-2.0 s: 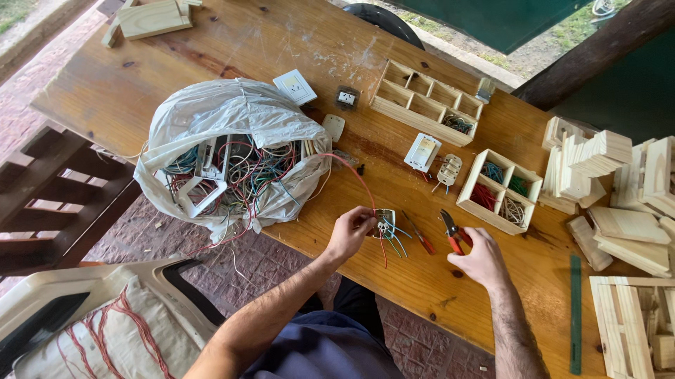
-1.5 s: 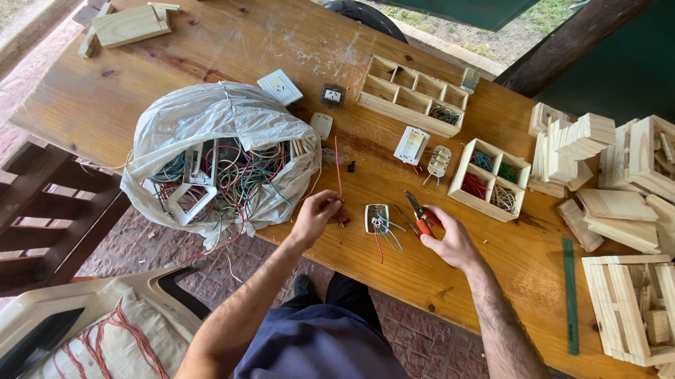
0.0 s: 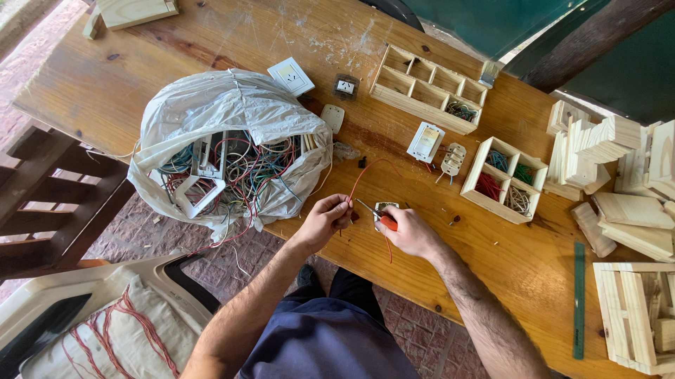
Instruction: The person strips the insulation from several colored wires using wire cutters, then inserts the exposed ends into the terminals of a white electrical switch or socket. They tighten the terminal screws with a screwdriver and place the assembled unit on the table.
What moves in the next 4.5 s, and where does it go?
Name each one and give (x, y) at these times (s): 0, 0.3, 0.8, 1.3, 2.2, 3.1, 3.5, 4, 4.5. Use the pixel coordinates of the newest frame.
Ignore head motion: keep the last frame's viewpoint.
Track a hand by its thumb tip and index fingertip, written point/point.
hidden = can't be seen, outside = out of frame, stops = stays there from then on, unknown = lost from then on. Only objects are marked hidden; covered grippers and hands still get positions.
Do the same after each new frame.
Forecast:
orange-handled wire cutters: (382, 217) (374, 216) (358, 212) (345, 206) (347, 200) (353, 173) (382, 198) (422, 228) (437, 226)
short red wire piece: (349, 205) (347, 205) (330, 206) (315, 204) (317, 202) (323, 204) (342, 195) (398, 206) (420, 202)
long red wire: (365, 169) (364, 169) (345, 176) (327, 172) (320, 169) hidden hidden (332, 183) (332, 183)
left hand: (347, 203)/(352, 204) (347, 204)/(352, 206) (332, 200)/(337, 204) (318, 197)/(321, 201) (323, 192)/(326, 196) (323, 210)/(327, 206) (345, 200)/(347, 199) (401, 209)/(401, 213) (422, 207)/(421, 211)
right hand: (378, 223)/(380, 219) (371, 222)/(372, 217) (354, 219)/(359, 218) (344, 218)/(347, 215) (341, 213)/(352, 213) (357, 189)/(352, 170) (381, 213)/(379, 211) (426, 245)/(422, 230) (440, 244)/(437, 236)

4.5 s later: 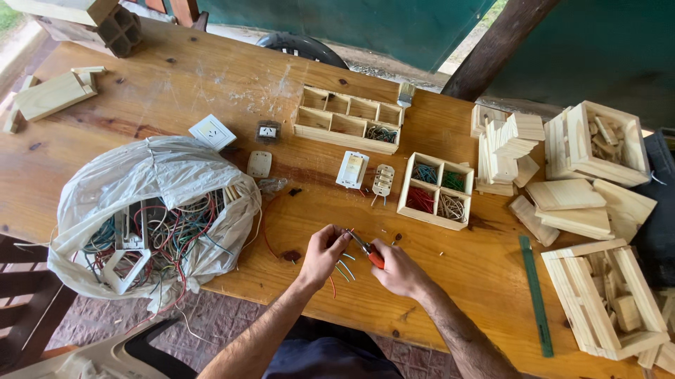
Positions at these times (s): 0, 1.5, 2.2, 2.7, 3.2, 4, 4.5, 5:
orange-handled wire cutters: (370, 251) (366, 243) (368, 240) (372, 232) (373, 231) (366, 233) (369, 236) (382, 230)
short red wire piece: (347, 232) (343, 223) (347, 221) (347, 216) (347, 213) (344, 213) (347, 221) (352, 221)
left hand: (349, 236)/(350, 240) (348, 228)/(348, 228) (348, 226)/(348, 226) (344, 220)/(350, 222) (351, 221)/(350, 219) (343, 215)/(348, 220) (347, 220)/(350, 231) (347, 220)/(353, 231)
right hand: (375, 268)/(372, 262) (373, 259)/(370, 256) (371, 254)/(369, 251) (367, 249)/(373, 239) (376, 252)/(375, 242) (366, 249)/(368, 243) (368, 247)/(367, 243) (373, 249)/(373, 249)

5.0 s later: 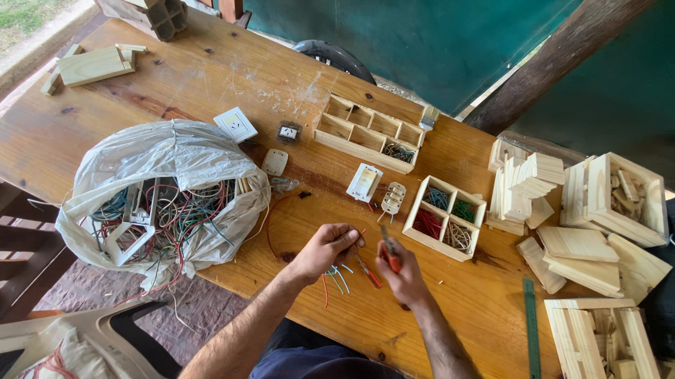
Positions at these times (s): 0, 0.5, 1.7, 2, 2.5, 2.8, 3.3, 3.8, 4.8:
orange-handled wire cutters: (389, 248) (385, 254) (376, 254) stops
left hand: (356, 232)/(361, 244) (360, 232)/(357, 237) (356, 231)/(350, 239) (356, 231)/(350, 240) (355, 232)/(352, 240) (360, 232)/(354, 230) (360, 235)/(352, 246) (357, 232)/(357, 231) (358, 231)/(357, 234)

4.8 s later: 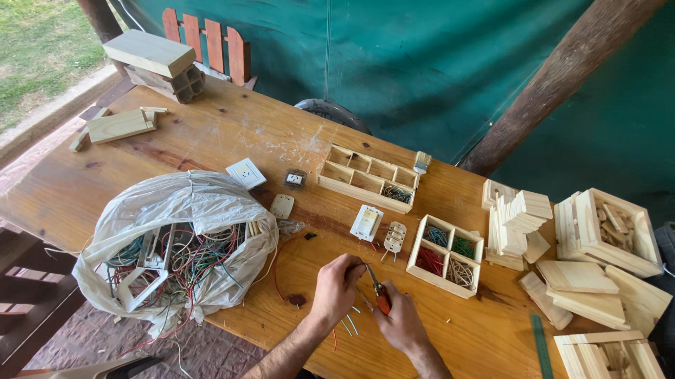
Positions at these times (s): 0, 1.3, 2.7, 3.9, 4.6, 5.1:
orange-handled wire cutters: (380, 292) (383, 289) (383, 287) (395, 273) (370, 271) (377, 276)
short red wire piece: (363, 264) (365, 261) (371, 258) (369, 256) (357, 256) (342, 259)
left hand: (362, 267)/(361, 270) (368, 266)/(367, 271) (364, 261)/(367, 258) (365, 259)/(377, 261) (357, 261)/(360, 259) (342, 256)/(345, 256)
right hand: (377, 306)/(383, 304) (374, 304)/(380, 303) (376, 301)/(383, 295) (380, 289)/(388, 292) (371, 290)/(378, 275) (373, 284)/(383, 269)

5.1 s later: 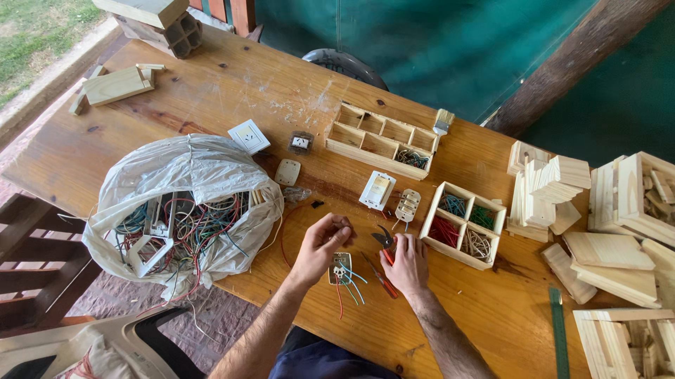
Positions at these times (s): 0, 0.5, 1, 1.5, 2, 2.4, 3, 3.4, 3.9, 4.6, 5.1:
orange-handled wire cutters: (388, 245) (389, 248) (389, 248) (389, 248) (389, 248) (389, 248) (389, 248) (389, 248) (389, 248) (395, 256) (379, 263)
short red wire piece: (349, 232) (352, 243) (352, 254) (359, 254) (366, 259) (365, 266) (337, 269) (338, 268) (340, 249) (341, 235) (348, 236)
left hand: (349, 229)/(352, 229) (348, 235)/(347, 232) (347, 245)/(346, 242) (344, 254)/(347, 253) (345, 260)/(349, 264) (342, 267)/(346, 267) (333, 257)/(337, 262) (339, 268)/(343, 263) (341, 253)/(344, 253) (340, 237)/(343, 238) (346, 239)/(347, 240)
right hand: (384, 253)/(395, 238) (364, 250)/(376, 230) (357, 255)/(352, 257) (359, 255)/(354, 260) (361, 263)/(359, 263) (359, 269)/(358, 268) (354, 276)/(350, 275) (349, 272)/(344, 268) (369, 265)/(366, 261) (393, 277)/(410, 254) (380, 280)/(384, 263)

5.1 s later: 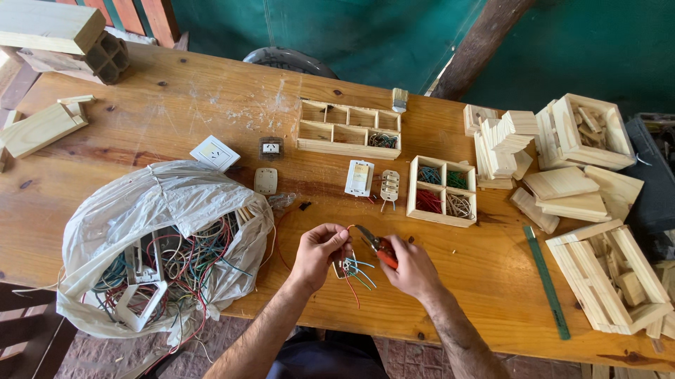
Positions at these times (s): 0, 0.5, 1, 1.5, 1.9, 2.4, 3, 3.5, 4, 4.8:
orange-handled wire cutters: (379, 246) (371, 251) (371, 253) (371, 255) (371, 259) (367, 257) (374, 265) (379, 264) (379, 268) (368, 265)
short red wire piece: (347, 228) (342, 232) (344, 233) (344, 233) (347, 233) (347, 229) (354, 244) (361, 242) (359, 252) (351, 241)
left hand: (346, 232)/(347, 233) (344, 235)/(344, 236) (347, 239)/(343, 238) (341, 236)/(346, 237) (343, 237)/(346, 249) (343, 233)/(344, 235) (347, 243)/(347, 255) (358, 249)/(358, 246) (354, 253)/(356, 258) (349, 249)/(352, 250)
right hand: (384, 262)/(383, 245) (369, 262)/(371, 246) (369, 266)/(370, 253) (369, 269)/(371, 259) (365, 269)/(369, 264) (364, 267)/(365, 263) (367, 269)/(371, 259) (370, 269)/(380, 260) (371, 270)/(377, 258) (362, 272)/(365, 264)

